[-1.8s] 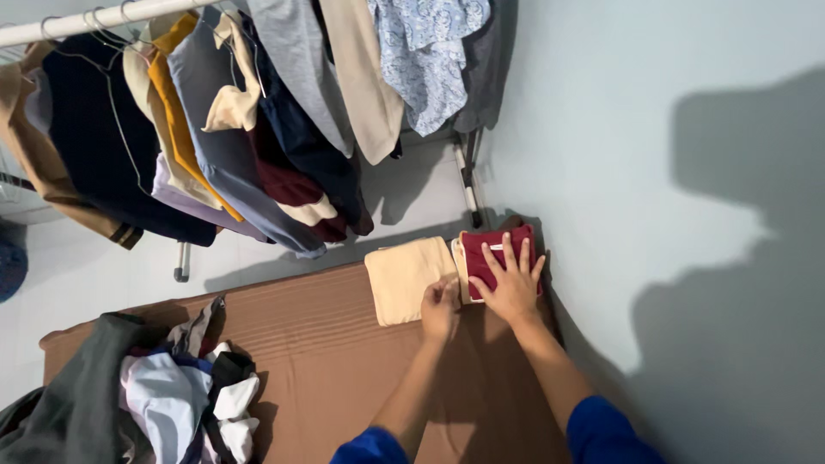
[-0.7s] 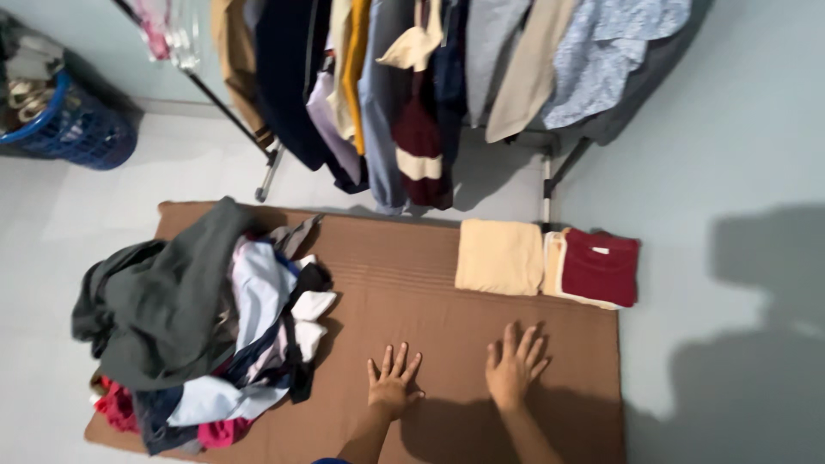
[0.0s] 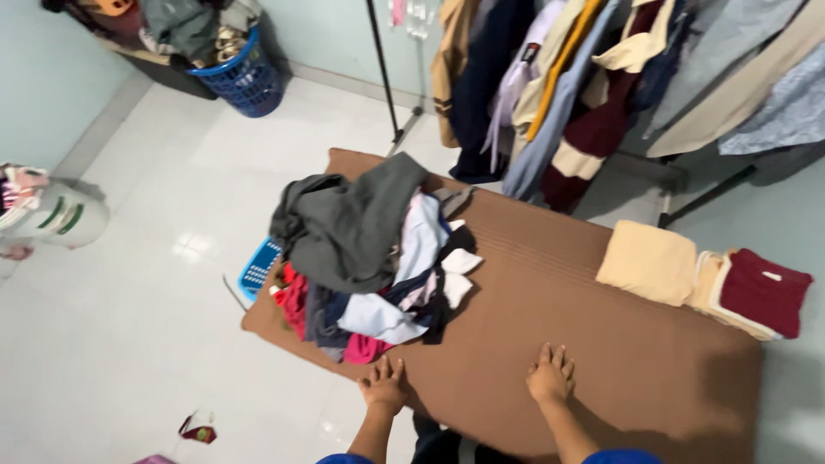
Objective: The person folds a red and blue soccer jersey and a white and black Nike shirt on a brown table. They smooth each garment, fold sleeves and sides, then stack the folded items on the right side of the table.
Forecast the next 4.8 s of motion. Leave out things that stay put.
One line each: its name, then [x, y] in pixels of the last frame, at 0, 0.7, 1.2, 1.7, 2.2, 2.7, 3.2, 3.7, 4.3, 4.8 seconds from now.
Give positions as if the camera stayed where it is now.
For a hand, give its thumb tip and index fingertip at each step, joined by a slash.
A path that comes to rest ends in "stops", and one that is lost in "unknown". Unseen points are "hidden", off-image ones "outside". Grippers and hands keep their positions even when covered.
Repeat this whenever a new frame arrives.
red and blue soccer jersey: [410, 264] [397, 269] [382, 300] [465, 334] [509, 350] [561, 366] [607, 396] [608, 400] [597, 407] [581, 411]
left hand: [406, 396]/[401, 359] [356, 369]/[353, 359] [346, 327]/[379, 326] [414, 290]/[430, 279] [479, 351]/[490, 343] [540, 372]/[544, 341] [627, 431]/[621, 393] [609, 379]/[626, 381] [556, 341]/[565, 349] [597, 396]/[610, 388]
right hand: [529, 364]/[549, 338] [375, 322]/[374, 318] [361, 397]/[352, 397] [524, 436]/[513, 425] [591, 354]/[571, 334] [566, 383]/[577, 356] [621, 422]/[631, 404] [694, 419]/[682, 412] [674, 394]/[660, 390] [648, 416]/[635, 404]

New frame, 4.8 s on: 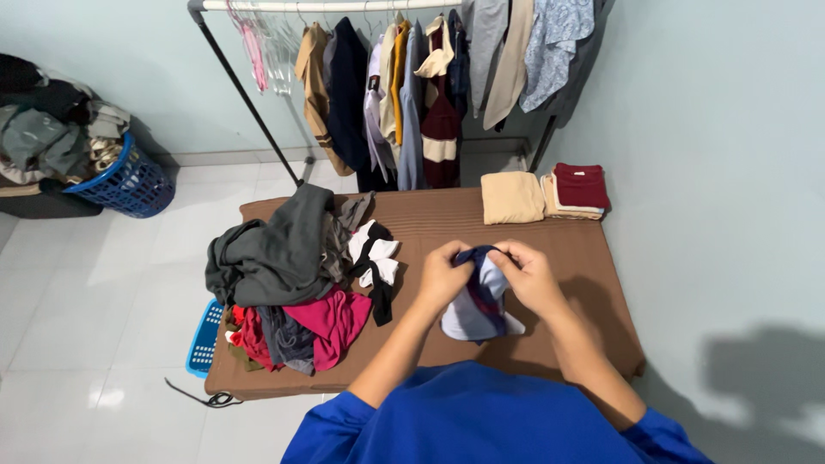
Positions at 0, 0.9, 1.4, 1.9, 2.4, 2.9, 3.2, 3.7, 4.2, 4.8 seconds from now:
red and blue soccer jersey: [480, 294] [489, 286] [448, 282] [471, 306] [464, 279] [466, 297] [497, 297] [499, 269] [462, 278] [474, 274]
left hand: [469, 264]/[474, 256] [458, 260]/[468, 248] [435, 238]/[443, 228] [459, 319]/[456, 320] [434, 249]/[446, 247] [429, 239]/[446, 241] [479, 271]/[460, 254] [432, 270]/[440, 251] [433, 253]/[452, 251] [404, 248]/[411, 250]
right hand: [494, 256]/[488, 256] [538, 251]/[538, 238] [463, 309]/[454, 302] [508, 256]/[499, 254] [529, 311]/[517, 300] [498, 281]/[490, 272] [508, 264]/[497, 258] [570, 230]/[560, 221] [474, 297]/[471, 273] [537, 236]/[520, 233]

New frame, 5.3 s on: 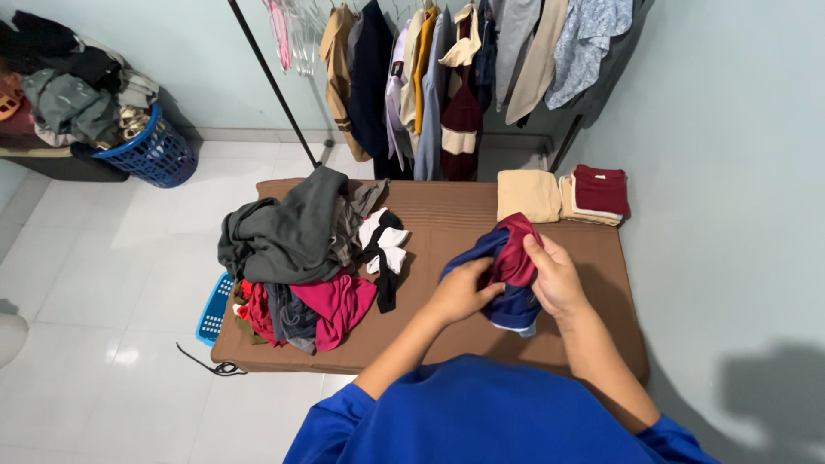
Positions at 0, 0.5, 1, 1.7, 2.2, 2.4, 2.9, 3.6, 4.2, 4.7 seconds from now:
red and blue soccer jersey: [505, 271] [492, 277] [454, 269] [460, 273] [498, 293] [488, 294] [452, 275] [477, 289] [471, 265] [439, 273]
left hand: [502, 285]/[492, 261] [448, 242]/[464, 245] [426, 219]/[436, 228] [381, 227]/[394, 224] [465, 259]/[483, 274] [463, 248]/[470, 246] [463, 269]/[467, 259] [470, 280]/[482, 269] [424, 244]/[429, 231] [460, 264]/[470, 255]
right hand: [532, 238]/[511, 231] [539, 237]/[542, 228] [479, 325]/[478, 310] [540, 232]/[524, 223] [495, 257]/[480, 254] [492, 275]/[479, 281] [513, 262]/[507, 245] [499, 248]/[481, 246] [538, 252]/[521, 215] [469, 291]/[481, 245]

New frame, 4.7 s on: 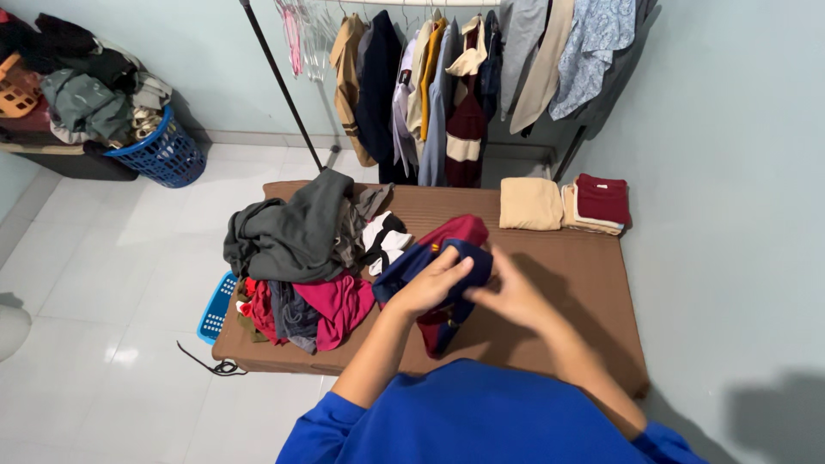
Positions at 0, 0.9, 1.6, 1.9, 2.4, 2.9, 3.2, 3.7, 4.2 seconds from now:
red and blue soccer jersey: [445, 273] [499, 274] [476, 300] [481, 300] [507, 276] [468, 303] [483, 287] [501, 249] [550, 249]
left hand: [466, 264]/[476, 256] [465, 284]/[474, 292] [500, 332]/[516, 299] [471, 275]/[486, 278] [446, 257]/[453, 268] [483, 273]/[485, 266] [471, 296]/[468, 287] [419, 250]/[413, 235] [474, 303]/[478, 299]
right hand: [474, 292]/[487, 247] [546, 224]/[538, 200] [488, 271]/[473, 275] [504, 259]/[479, 266] [588, 242]/[571, 226] [484, 288]/[482, 263] [509, 237]/[500, 234] [577, 206]/[564, 198] [649, 158]/[639, 159]

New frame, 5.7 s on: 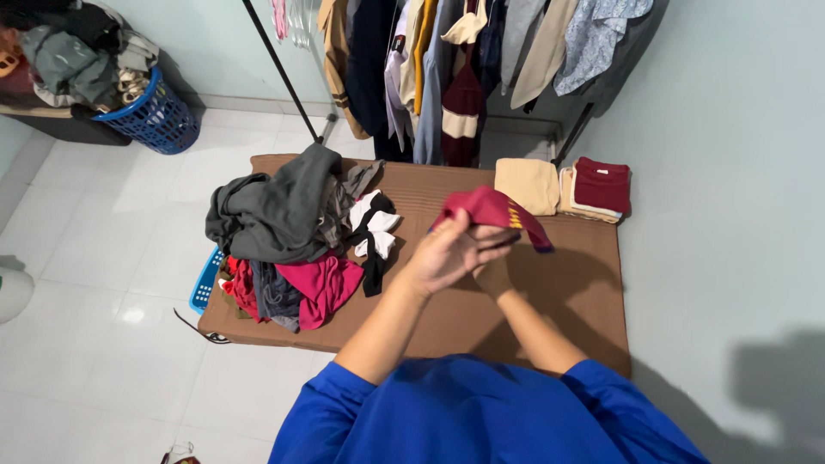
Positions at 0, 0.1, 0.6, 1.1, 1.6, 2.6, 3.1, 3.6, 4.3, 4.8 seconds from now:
red and blue soccer jersey: [487, 217] [462, 216] [465, 206] [458, 252] [467, 257] [461, 252] [496, 218] [480, 191] [470, 249] [469, 264]
left hand: [458, 210]/[494, 205] [416, 193]/[459, 192] [323, 131]/[340, 128] [345, 249]/[353, 246] [390, 287]/[375, 294] [379, 267]/[374, 283] [326, 181]/[333, 185] [343, 110]/[353, 112] [380, 291]/[384, 303] [391, 316]/[384, 323]
right hand: [463, 253]/[472, 233] [469, 257]/[474, 245] [610, 190]/[614, 181] [587, 307]/[580, 299] [560, 314]/[560, 308] [575, 274]/[574, 271] [691, 213]/[698, 202] [641, 154]/[645, 152] [573, 306]/[573, 302] [542, 313]/[563, 314]

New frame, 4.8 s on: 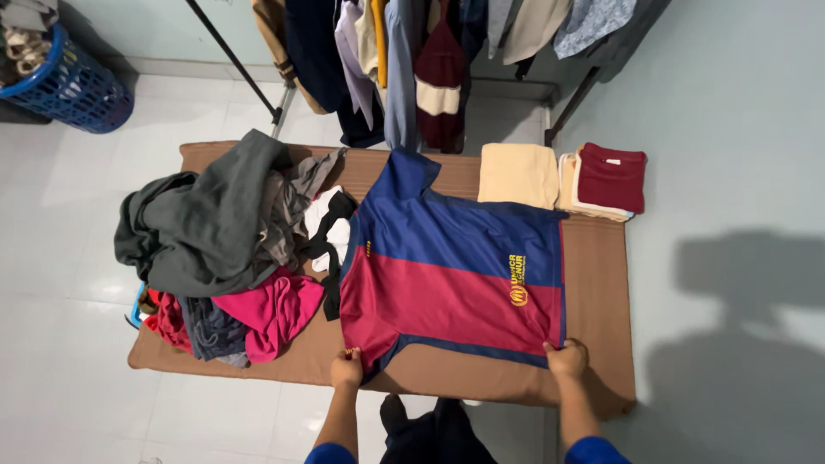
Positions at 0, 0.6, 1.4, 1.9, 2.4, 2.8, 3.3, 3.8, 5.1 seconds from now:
red and blue soccer jersey: [451, 271] [457, 293] [457, 293] [449, 293] stops
white and black shirt: [327, 237] [333, 235] [312, 204] [308, 216] stops
left hand: [360, 338]/[353, 345] [346, 308]/[337, 289] [308, 219]/[299, 202] [344, 237]/[334, 238] [372, 200]/[362, 199] [373, 197]/[364, 191] [380, 237]/[370, 217] [404, 277]/[409, 255] [352, 386]/[370, 364]
right hand: [537, 331]/[561, 331] [574, 347]/[586, 340] [555, 302]/[557, 298] [557, 227]/[569, 227] [558, 215]/[567, 219] [565, 212]/[575, 210] [463, 245]/[472, 222] [475, 258]/[493, 236] [486, 378]/[508, 348]

